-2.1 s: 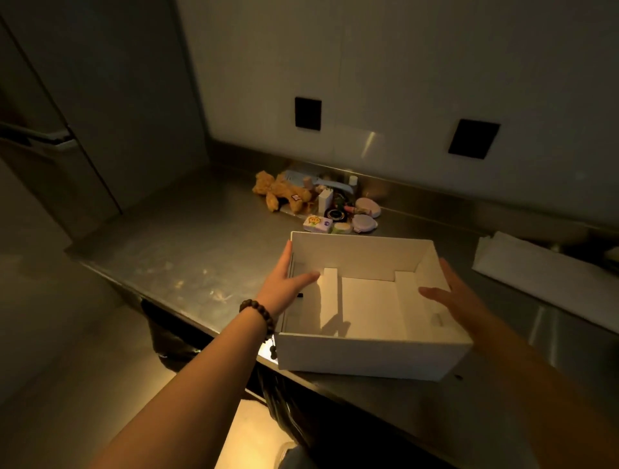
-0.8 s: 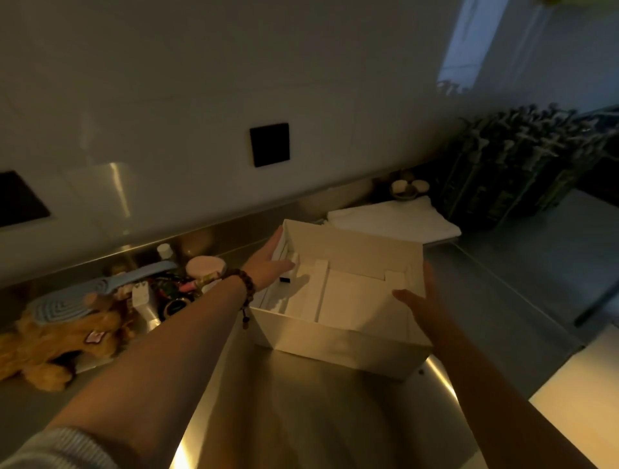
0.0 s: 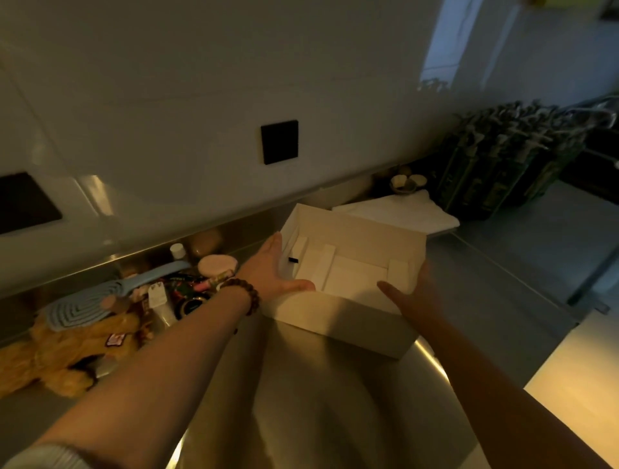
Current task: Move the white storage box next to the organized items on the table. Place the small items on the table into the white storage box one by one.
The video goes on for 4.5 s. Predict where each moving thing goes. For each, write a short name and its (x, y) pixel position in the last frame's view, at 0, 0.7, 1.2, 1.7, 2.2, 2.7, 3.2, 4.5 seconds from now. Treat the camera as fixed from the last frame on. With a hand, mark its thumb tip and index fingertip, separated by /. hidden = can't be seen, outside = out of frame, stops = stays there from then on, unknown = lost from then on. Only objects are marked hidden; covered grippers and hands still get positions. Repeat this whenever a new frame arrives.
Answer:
small purple tissue pack: (190, 345) (190, 345) (199, 336) (196, 375) (202, 372) (294, 228) (324, 240) (317, 244)
small yellow-green case: (218, 317) (218, 317) (221, 336) (224, 357) (225, 358) (328, 220) (352, 233) (350, 247)
left hand: (316, 285)/(279, 231) (212, 351)/(167, 312) (213, 358)/(181, 317) (211, 398)/(191, 360) (212, 382)/(190, 359) (307, 240)/(282, 225) (329, 240)/(309, 235) (316, 242)/(316, 242)
right hand: (375, 285)/(412, 255) (246, 325)/(256, 275) (214, 345)/(203, 303) (226, 381)/(207, 349) (231, 366)/(218, 340) (330, 230)/(327, 206) (353, 240)/(352, 220) (352, 252)/(353, 233)

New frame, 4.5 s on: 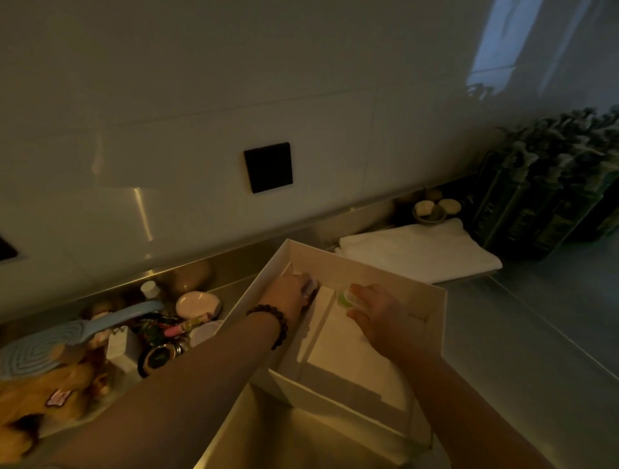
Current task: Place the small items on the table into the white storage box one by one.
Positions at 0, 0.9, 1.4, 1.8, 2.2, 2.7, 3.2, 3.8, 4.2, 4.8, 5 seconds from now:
small purple tissue pack: (309, 289) (297, 294) stops
small yellow-green case: (348, 299) (316, 294) (305, 299) (305, 308) stops
brown teddy bear: (39, 404) (39, 404) (39, 404) (39, 404) (39, 404) (39, 404) (39, 404) (25, 401) (26, 423) outside outside
slim white carton: (123, 350) (123, 350) (123, 350) (123, 350) (123, 350) (123, 350) (123, 350) (120, 345) (113, 381) (107, 467) (104, 468)
left hand: (308, 287)/(311, 285) (271, 305)/(262, 250) (272, 306)/(258, 256) (269, 304)/(257, 255) (271, 305)/(257, 257) (254, 299)/(245, 267) (76, 406)/(60, 368) (82, 422)/(48, 376) outside/(52, 412) outside outside
right hand: (347, 308)/(352, 281) (315, 300)/(312, 276) (313, 282)/(296, 280) (313, 302)/(302, 284) (300, 327)/(302, 293) (273, 299)/(274, 283) (105, 385)/(104, 345) (114, 362)/(114, 328) (103, 397)/(100, 361) outside/(95, 440) outside/(95, 429)

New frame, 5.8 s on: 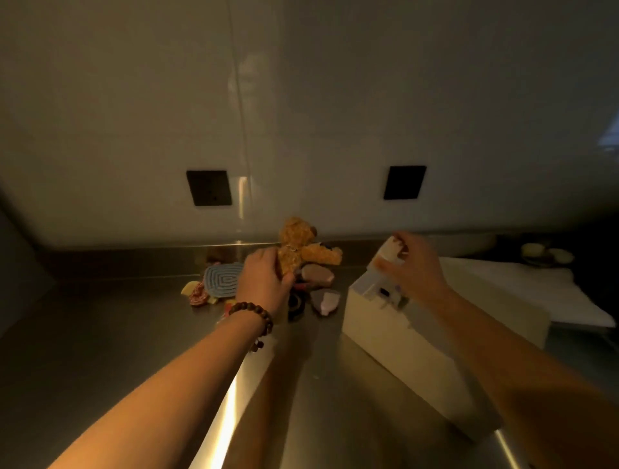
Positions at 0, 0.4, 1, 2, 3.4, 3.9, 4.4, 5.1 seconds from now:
brown teddy bear: (294, 253) (329, 248) (361, 239) (471, 278) (434, 323) stops
slim white carton: (387, 253) (388, 294) (386, 299) stops
left hand: (293, 270)/(283, 256) (328, 263)/(319, 247) (358, 252)/(351, 237) (470, 305)/(469, 262) (427, 329)/(439, 305) (430, 324)/(442, 309) (394, 285)/(398, 270) (227, 305)/(231, 287)
right hand: (375, 261)/(388, 240) (377, 307)/(387, 285) (410, 221)/(403, 236) (471, 269)/(468, 270) (476, 286)/(455, 310) (462, 294)/(445, 307) (462, 294)/(453, 307) (280, 290)/(281, 295)

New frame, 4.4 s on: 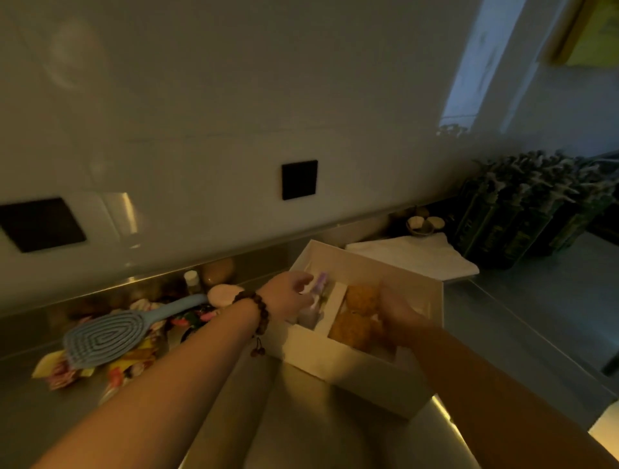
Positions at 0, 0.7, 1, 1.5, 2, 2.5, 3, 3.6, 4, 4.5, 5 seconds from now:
round black compact with gold ring: (200, 340) (200, 340) (199, 338) (197, 342) (326, 254) (332, 290) (330, 287) (336, 290) stops
small peach cosmetic bottle: hidden hidden (141, 413) (144, 380) (239, 284) (270, 272) (275, 279) (326, 282) (308, 308) (302, 317) (291, 318)
left hand: (315, 293)/(316, 275) (113, 377)/(115, 349) (140, 412)/(132, 385) (149, 382)/(144, 373) (241, 292)/(232, 287) (273, 280)/(263, 274) (277, 288)/(268, 276) (318, 291)/(309, 256) (310, 337)/(285, 273) (307, 336)/(284, 271) (200, 356)/(174, 315)
right hand: (377, 285)/(371, 297) (187, 334)/(190, 337) (180, 362)/(195, 332) (180, 355)/(193, 325) (313, 268)/(326, 243) (329, 301)/(331, 277) (324, 286)/(328, 275) (324, 297)/(318, 285) (305, 316)/(304, 310) (305, 319)/(300, 298) (213, 331)/(200, 317)

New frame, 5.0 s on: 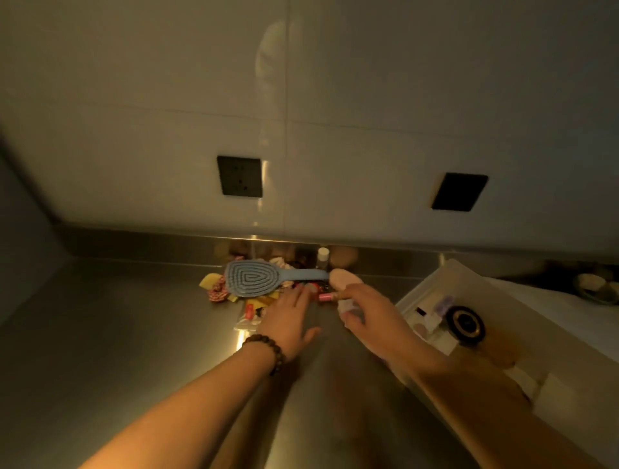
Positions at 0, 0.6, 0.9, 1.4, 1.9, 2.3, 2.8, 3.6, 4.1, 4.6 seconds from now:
blue hairbrush: (264, 278) (269, 272) (269, 266) (286, 268) (259, 299) (257, 304) (243, 317) (432, 263) (523, 313) (478, 325)
yellow comb with wooden handle: (210, 281) (210, 281) (210, 281) (228, 295) (179, 318) (179, 320) (184, 334) (347, 237) (474, 270) (461, 251)
left hand: (320, 325)/(309, 281) (256, 301)/(234, 263) (250, 293)/(242, 271) (271, 327)/(265, 307) (214, 350)/(204, 336) (209, 361)/(189, 336) (151, 367)/(160, 360) (321, 275)/(319, 268) (448, 296)/(442, 293) (439, 277)/(436, 271)
right hand: (342, 310)/(334, 293) (289, 277)/(284, 259) (290, 278)/(291, 268) (306, 285)/(307, 276) (281, 320)/(285, 314) (279, 328)/(284, 322) (265, 341)/(270, 333) (449, 299)/(452, 297) (547, 348)/(550, 346) (507, 352)/(508, 345)

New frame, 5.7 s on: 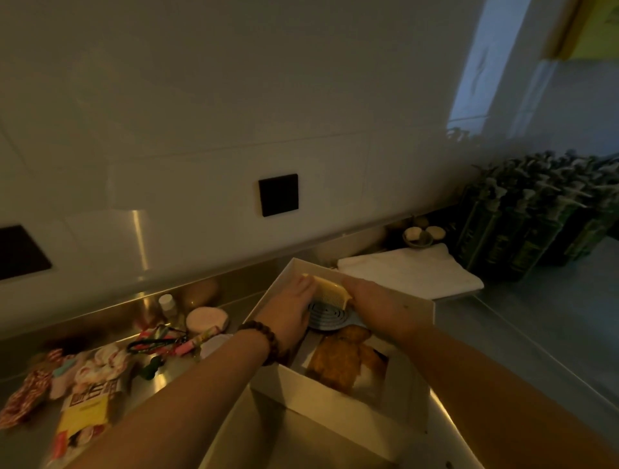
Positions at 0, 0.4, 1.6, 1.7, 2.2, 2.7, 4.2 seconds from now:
yellow and clear plastic packet: (85, 418) (85, 418) hidden hidden (100, 414) (118, 415) (265, 302)
lilac plastic case: (215, 346) (215, 346) (215, 346) (214, 346) (209, 346) (187, 384) (364, 344)
left hand: (307, 304)/(317, 274) (318, 321)/(327, 288) (106, 365)/(100, 340) (75, 401)/(64, 369) (115, 422)/(54, 390) (121, 433)/(86, 390) (266, 328)/(240, 283)
right hand: (338, 302)/(339, 283) (361, 305)/(358, 298) (169, 333)/(175, 311) (142, 357)/(150, 339) (187, 358)/(220, 327) (171, 400)/(197, 358) (352, 353)/(363, 337)

